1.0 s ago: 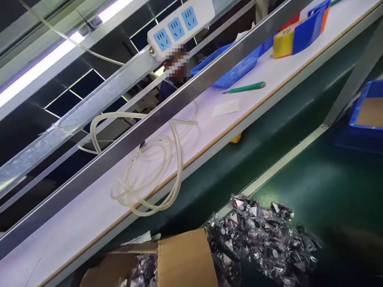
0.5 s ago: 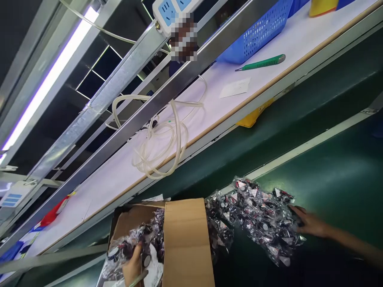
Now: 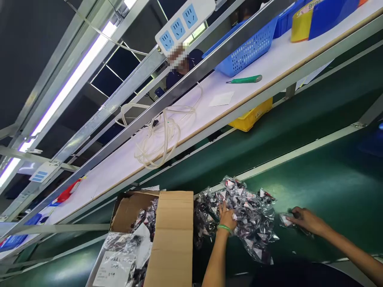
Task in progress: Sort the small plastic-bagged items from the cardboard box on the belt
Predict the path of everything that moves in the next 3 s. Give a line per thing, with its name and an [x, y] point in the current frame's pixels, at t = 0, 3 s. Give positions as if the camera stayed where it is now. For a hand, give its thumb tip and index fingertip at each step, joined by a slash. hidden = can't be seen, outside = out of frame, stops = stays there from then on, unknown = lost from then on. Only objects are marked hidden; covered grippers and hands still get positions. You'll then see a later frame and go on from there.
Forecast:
left hand: [235, 222]/[237, 211] [231, 214]/[230, 215]

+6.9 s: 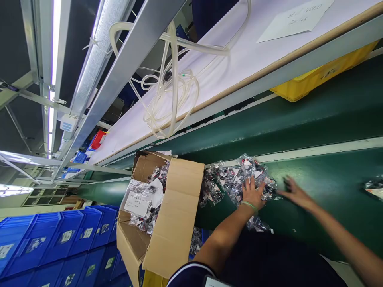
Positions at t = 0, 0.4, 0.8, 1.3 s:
small bag of parts with red wires: [270, 194] [275, 195] [280, 197] [280, 197]
small bag of parts with white label: hidden [285, 193] [301, 198] [302, 208]
small clear bag of dark parts: hidden [241, 187] [252, 187] [247, 192]
left hand: [264, 203]/[261, 184] [242, 189]/[242, 186] [256, 186]/[256, 188] [251, 189]/[250, 191]

